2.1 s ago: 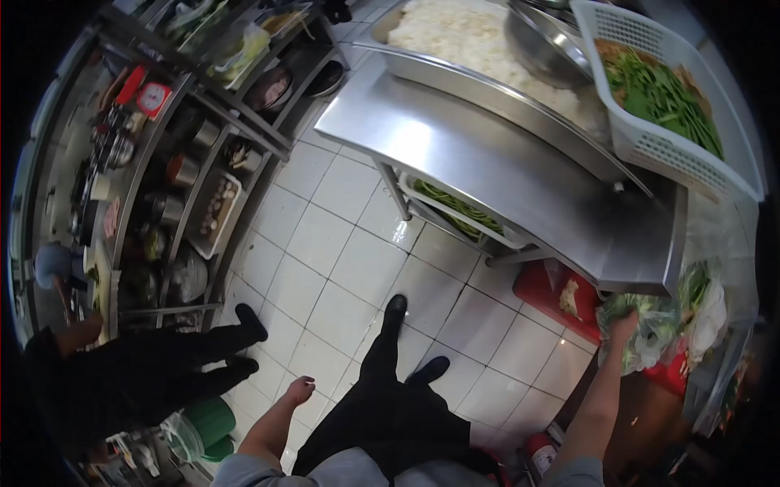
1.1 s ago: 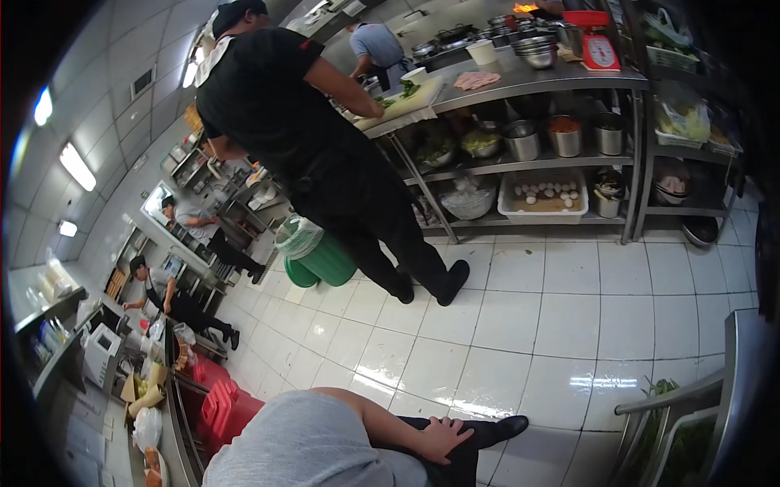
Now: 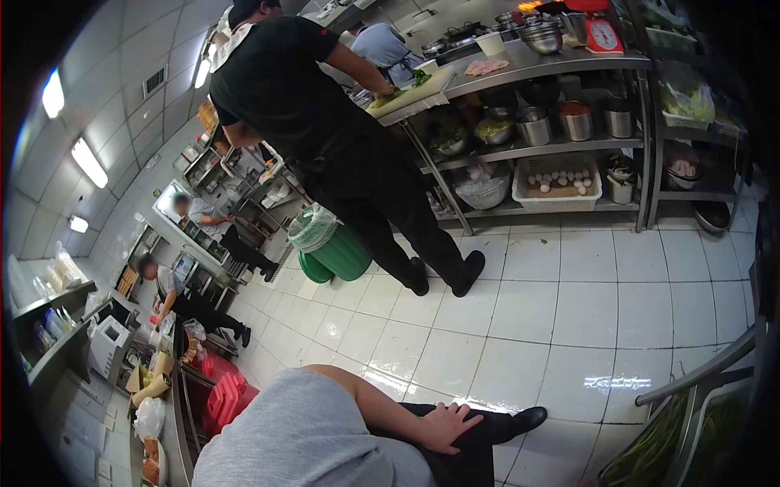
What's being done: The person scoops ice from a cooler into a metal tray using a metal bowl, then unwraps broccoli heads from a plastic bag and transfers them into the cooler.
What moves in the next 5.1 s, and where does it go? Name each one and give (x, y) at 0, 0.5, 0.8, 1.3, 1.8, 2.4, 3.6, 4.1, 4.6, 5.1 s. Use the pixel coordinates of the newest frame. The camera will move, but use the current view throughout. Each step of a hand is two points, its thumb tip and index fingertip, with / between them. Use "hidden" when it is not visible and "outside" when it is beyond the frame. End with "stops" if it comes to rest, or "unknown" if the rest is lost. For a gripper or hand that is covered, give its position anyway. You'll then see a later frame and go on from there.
gray basket of green onions: (652, 450) (644, 450) (637, 459) (577, 479) (553, 469) (591, 483) (656, 451) stops
rectangular metal tray: hidden hidden hidden hidden hidden (559, 443) (547, 467) (557, 463) outside outside
left hand: (455, 449)/(480, 416) (454, 443)/(479, 410) (449, 446)/(474, 414) (447, 458)/(468, 427) (449, 453)/(469, 424) (462, 449)/(481, 419) (454, 446)/(472, 415) (451, 450)/(468, 418) (465, 483)/(500, 460) (600, 422)/(617, 408)
right hand: outside (596, 477)/(600, 478) (580, 476)/(590, 478) outside outside outside outside outside outside outside

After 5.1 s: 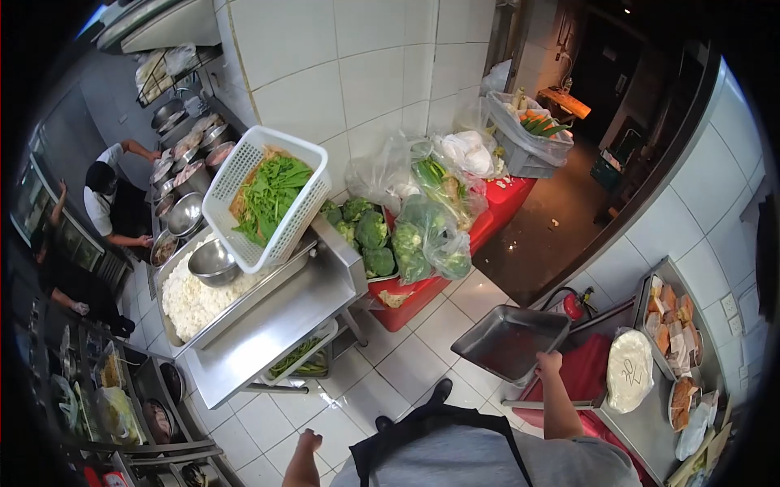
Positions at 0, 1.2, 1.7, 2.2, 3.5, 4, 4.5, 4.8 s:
rectangular metal tray: (511, 343) hidden hidden (471, 174) (276, 477) outside (195, 465) (178, 443)

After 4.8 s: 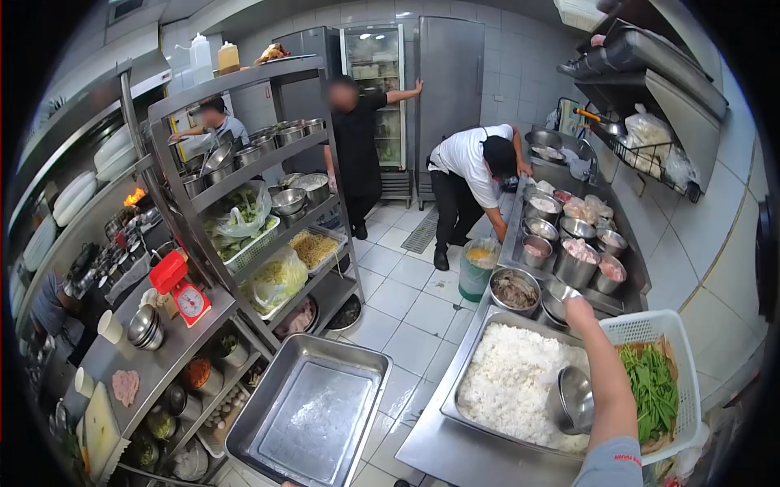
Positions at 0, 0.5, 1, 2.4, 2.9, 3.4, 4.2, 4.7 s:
rectangular metal tray: (312, 412) (338, 319) hidden hidden hidden hidden hidden hidden
round metal bowl: (562, 300) (671, 300) hidden hidden hidden hidden hidden hidden
left hand: outside/(301, 477) (303, 404)/(317, 387) (548, 475)/(559, 427) unknown
right hand: (571, 309)/(570, 309) (706, 303)/(700, 302) unknown

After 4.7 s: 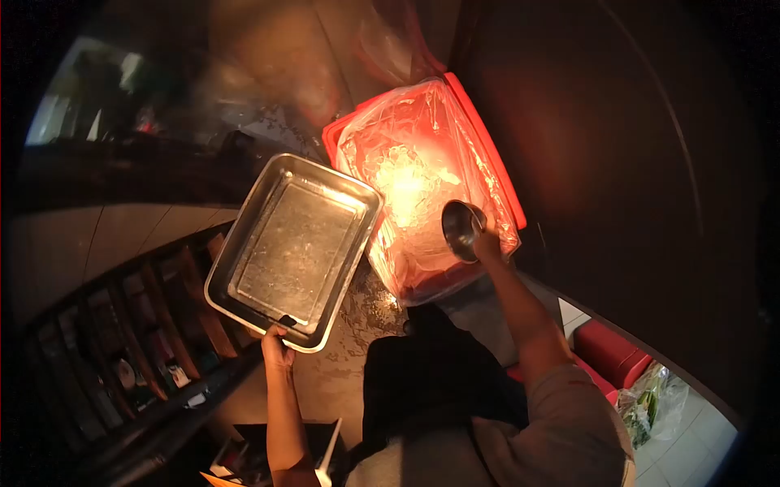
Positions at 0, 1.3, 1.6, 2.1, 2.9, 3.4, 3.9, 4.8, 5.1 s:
rectangular metal tray: (295, 251) (322, 195) (324, 193) (327, 181) (334, 185) (326, 196) (323, 200) (325, 180) (333, 181)
round metal bowl: (463, 230) (406, 188) (406, 195) (454, 209) (430, 166) (431, 204) (400, 185) (396, 168) (400, 142)
left hand: (283, 331)/(283, 321) (273, 231)/(270, 230) (275, 229)/(273, 225) (278, 221)/(277, 216) (276, 216)/(268, 214) (274, 221)/(274, 207) stops
right hand: (477, 231)/(485, 215) (403, 194)/(414, 184) (415, 202)/(418, 197) (466, 221)/(463, 220) (419, 186)/(447, 172) (429, 213)/(448, 207) (405, 193)/(410, 191) (412, 180)/(425, 168) (403, 170)/(419, 142)

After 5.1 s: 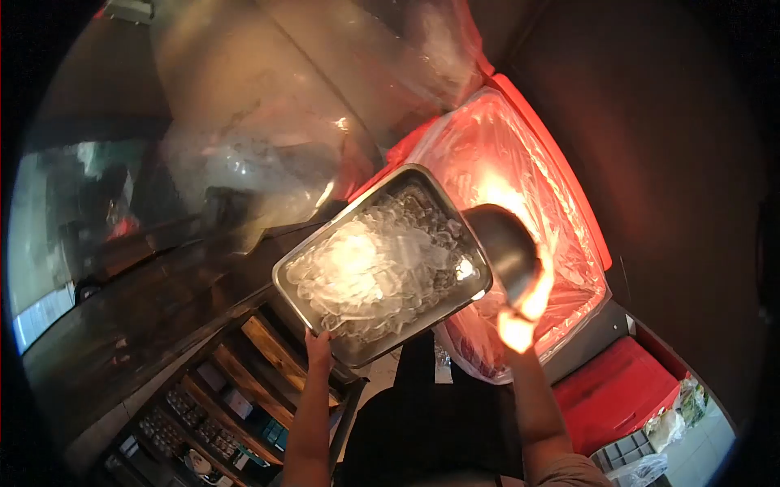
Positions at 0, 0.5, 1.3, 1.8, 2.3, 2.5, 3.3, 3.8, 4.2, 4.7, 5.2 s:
rectangular metal tray: (381, 265) (373, 270) (366, 276) (381, 262) (371, 267) (372, 266) (371, 273) (374, 269) (384, 263) (373, 266) (370, 267)
round metal bowl: (501, 250) (493, 259) (454, 241) (510, 259) (482, 274) (456, 254) (446, 212) (438, 204) (506, 247) (495, 264) (454, 252)
right hand: (511, 295)/(535, 255) (490, 277)/(507, 259) (463, 254)/(463, 247) (522, 282)/(520, 277) (519, 303)/(522, 271) (482, 290)/(498, 251) (453, 221)/(471, 208) (447, 221)/(452, 203) (519, 266)/(519, 258) (528, 298)/(546, 257) (462, 291)/(479, 258)

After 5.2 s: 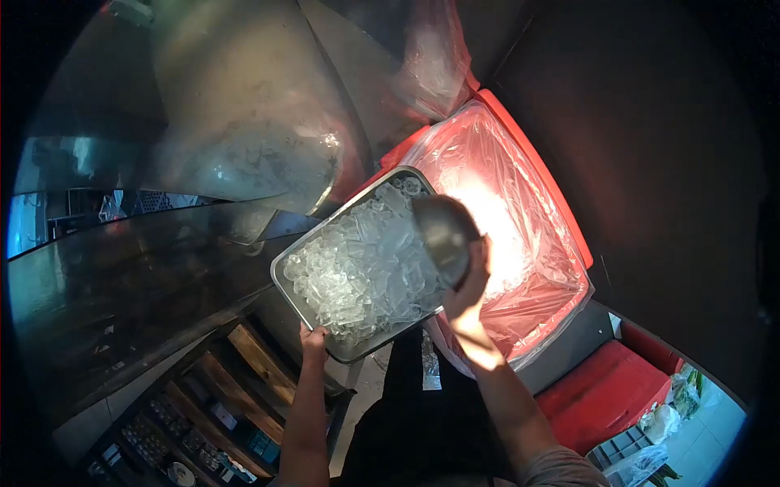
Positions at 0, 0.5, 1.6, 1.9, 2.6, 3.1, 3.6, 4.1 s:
round metal bowl: (447, 237) (530, 219) (470, 254) (497, 228) (458, 188) (470, 263) (446, 223) (442, 206)
left hand: (325, 330)/(317, 309) (327, 329)/(315, 309) (325, 333)/(311, 311) (324, 334)/(310, 314) (326, 333)/(312, 315) (325, 335)/(310, 314) (321, 346)/(312, 321) (328, 335)/(314, 315)
right hand: (455, 275)/(470, 240) (539, 244)/(549, 222) (470, 270)/(474, 252) (506, 248)/(508, 225) (469, 208)/(469, 189) (485, 273)/(484, 250) (453, 237)/(463, 227) (446, 225)/(450, 215)

